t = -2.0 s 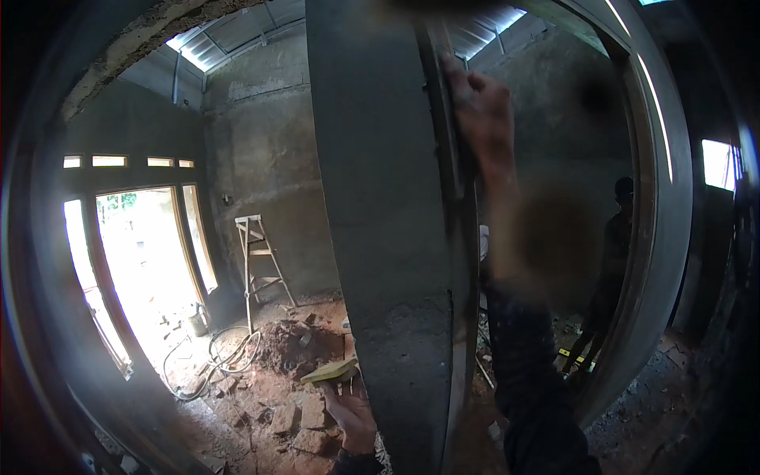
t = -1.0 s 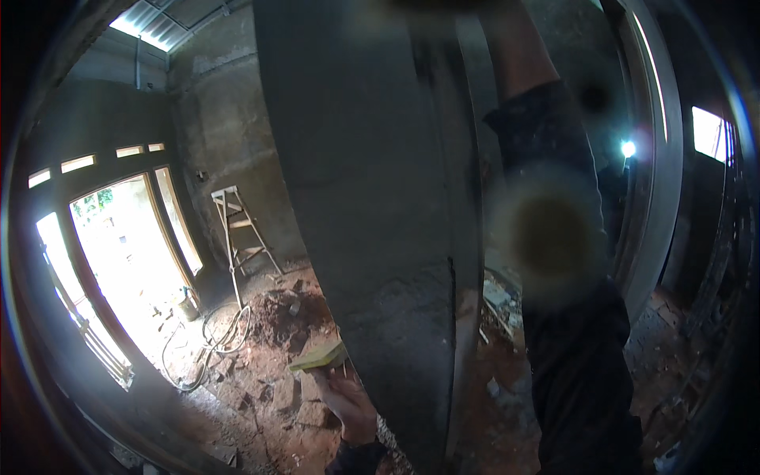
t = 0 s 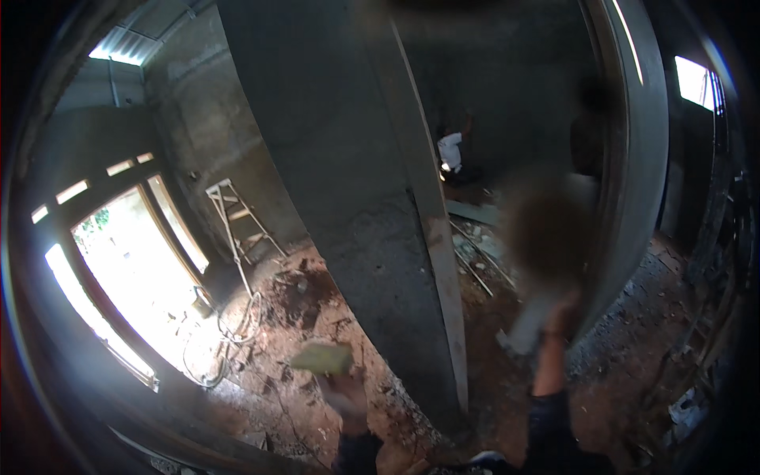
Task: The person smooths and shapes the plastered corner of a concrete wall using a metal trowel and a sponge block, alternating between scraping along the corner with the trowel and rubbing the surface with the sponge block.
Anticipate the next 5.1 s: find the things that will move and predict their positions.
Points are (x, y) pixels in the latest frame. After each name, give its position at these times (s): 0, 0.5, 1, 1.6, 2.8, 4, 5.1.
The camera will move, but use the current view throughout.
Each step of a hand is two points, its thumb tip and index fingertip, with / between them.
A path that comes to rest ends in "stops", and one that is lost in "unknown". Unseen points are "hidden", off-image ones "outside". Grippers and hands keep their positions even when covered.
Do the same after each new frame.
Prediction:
long metal trowel: (533, 316) (555, 361) (369, 89) (330, 94) outside (372, 185) (412, 425)
yellow sponge block: (322, 357) (307, 398) (295, 411) (299, 423) hidden (318, 413) (341, 429)
left hand: (311, 371)/(319, 349) (297, 404)/(302, 390) (283, 422)/(287, 405) (288, 434)/(290, 421) unknown
right hand: (563, 284)/(567, 269) (559, 365)/(563, 361) (373, 111)/(390, 96) (328, 121)/(345, 104) outside (377, 207)/(389, 188) (429, 425)/(426, 411)

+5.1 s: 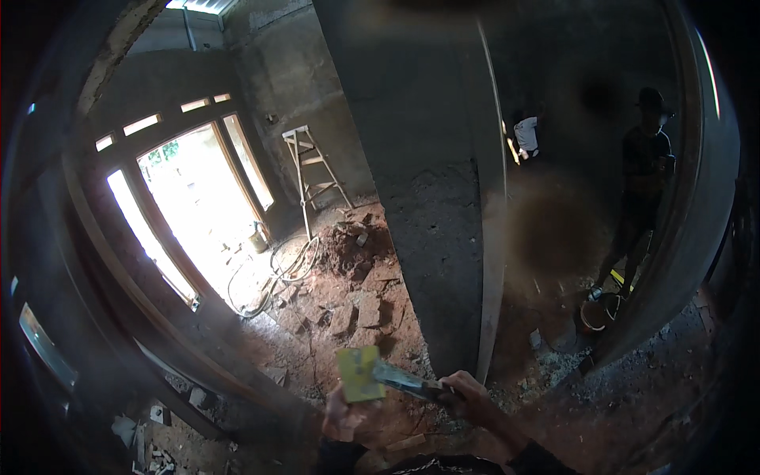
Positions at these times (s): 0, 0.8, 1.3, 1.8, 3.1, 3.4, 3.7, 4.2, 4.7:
long metal trowel: (425, 388) (409, 354) (505, 260) (494, 93) hidden (478, 41) (485, 178) (451, 80) (426, 19)
yellow sponge block: (360, 373) (350, 356) (318, 348) (315, 367) (314, 364) (325, 363) (332, 362) (324, 369) (327, 370)
left hand: (348, 375)/(372, 372) (332, 367)/(357, 357) (305, 356)/(318, 342) (305, 374)/(314, 362) (319, 365)/(329, 354) (318, 367)/(328, 356) (321, 368)/(331, 356) (315, 374)/(324, 360) (317, 374)/(326, 363)
right hand: (441, 394)/(443, 379) (443, 370)/(432, 368) (510, 269)/(518, 255) (493, 66)/(500, 56) outside outside (492, 192)/(506, 168) (441, 92)/(458, 81) (414, 17)/(431, 14)

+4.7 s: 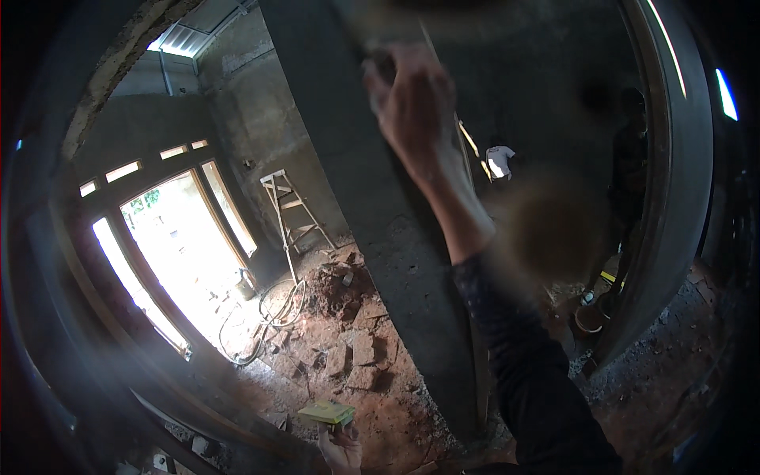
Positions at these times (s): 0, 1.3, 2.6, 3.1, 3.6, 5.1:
long metal trowel: (382, 64) hidden hidden hidden (428, 64) (494, 416)
yellow sponge block: (325, 414) (332, 419) (359, 405) (346, 402) (354, 405) (418, 421)
left hand: (316, 419)/(324, 408) (323, 429)/(330, 417) (351, 408)/(360, 397) (344, 407)/(353, 396) (341, 416)/(349, 404) (401, 439)/(406, 420)
right hand: (370, 64)/(386, 59) outside outside outside outside (506, 414)/(495, 406)

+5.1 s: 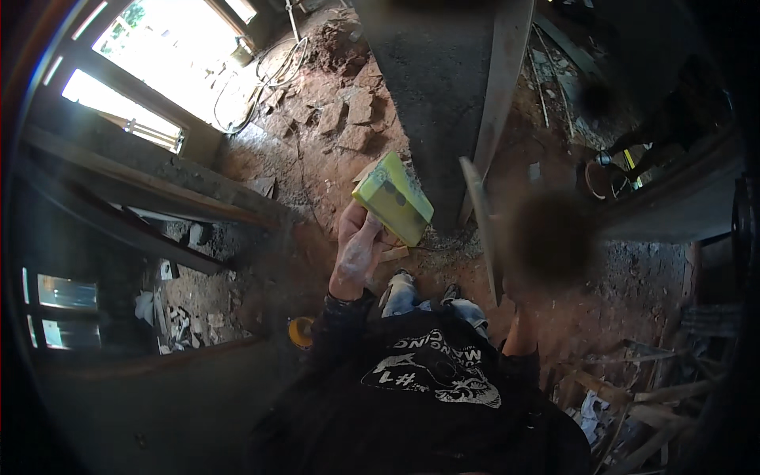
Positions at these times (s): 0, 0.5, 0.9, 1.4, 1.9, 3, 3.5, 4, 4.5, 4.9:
long metal trowel: (484, 228) (452, 220) (485, 1) outside outside hidden hidden outside hidden hidden
yellow sponge block: (393, 198) (419, 181) (362, 172) (329, 182) (338, 174) (344, 178) (354, 168) (363, 165) (354, 171) (353, 162)
left hand: (366, 218)/(379, 194) (407, 194)/(400, 159) (360, 185)/(353, 162) (325, 190)/(317, 171) (337, 185)/(329, 163) (342, 187)/(330, 166) (353, 178)/(343, 157) (364, 177)/(354, 154) (354, 180)/(344, 158) (353, 174)/(343, 155)
right hand: (499, 234)/(490, 216) (469, 217)/(448, 209) (486, 20)/(507, 3) outside outside unknown

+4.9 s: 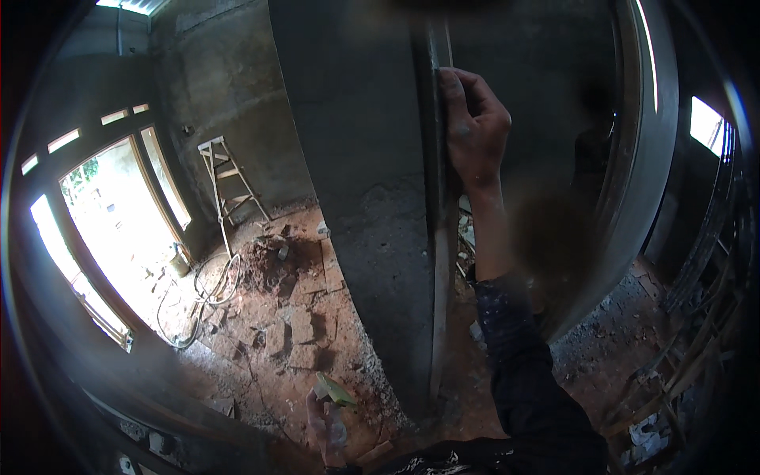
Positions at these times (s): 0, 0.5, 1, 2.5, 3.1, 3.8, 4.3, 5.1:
long metal trowel: (437, 109) (436, 152) (435, 195) (426, 56) (446, 41) (433, 98) (473, 331) (491, 360)
yellow sponge block: (334, 389) (328, 391) (331, 395) (341, 393) (341, 396) (343, 399) (367, 407) (458, 387)
left hand: (337, 399)/(323, 385) (333, 399)/(319, 385) (331, 401)/(319, 384) (341, 402)/(328, 386) (342, 405)/(330, 391) (343, 406)/(328, 393) (360, 411)/(351, 397) (448, 384)/(449, 372)
right hand: (445, 70)/(439, 76) outside (438, 191)/(443, 183) (416, 42)/(431, 38) outside (437, 50)/(435, 48) (484, 323)/(478, 319) (497, 356)/(486, 362)

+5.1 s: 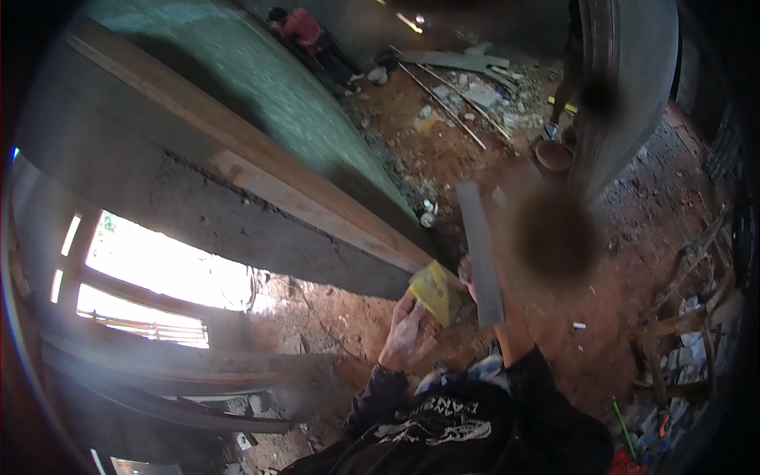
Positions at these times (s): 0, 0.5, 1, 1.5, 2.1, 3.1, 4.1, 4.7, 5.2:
long metal trowel: (480, 253) (475, 246) (474, 272) (476, 282) (474, 283) (480, 244) (364, 279) (321, 308) (285, 233)
yellow sponge block: (437, 293) (447, 293) (405, 272) (422, 268) (422, 278) (468, 302) (263, 283) (239, 292) (232, 292)
left hand: (422, 294)/(426, 276) (436, 296)/(438, 274) (393, 276)/(391, 257) (411, 279)/(404, 254) (412, 289)/(409, 257) (455, 311)/(456, 279) (253, 301)/(251, 276) (227, 304)/(232, 288) (228, 307)/(227, 288)
right hand: (486, 247)/(474, 256) (472, 244)/(462, 247) (475, 270)/(469, 281) (483, 280)/(472, 294) (491, 271)/(469, 295) (498, 257)/(483, 256) (383, 285)/(378, 260) (347, 312)/(326, 294) (299, 270)/(290, 240)

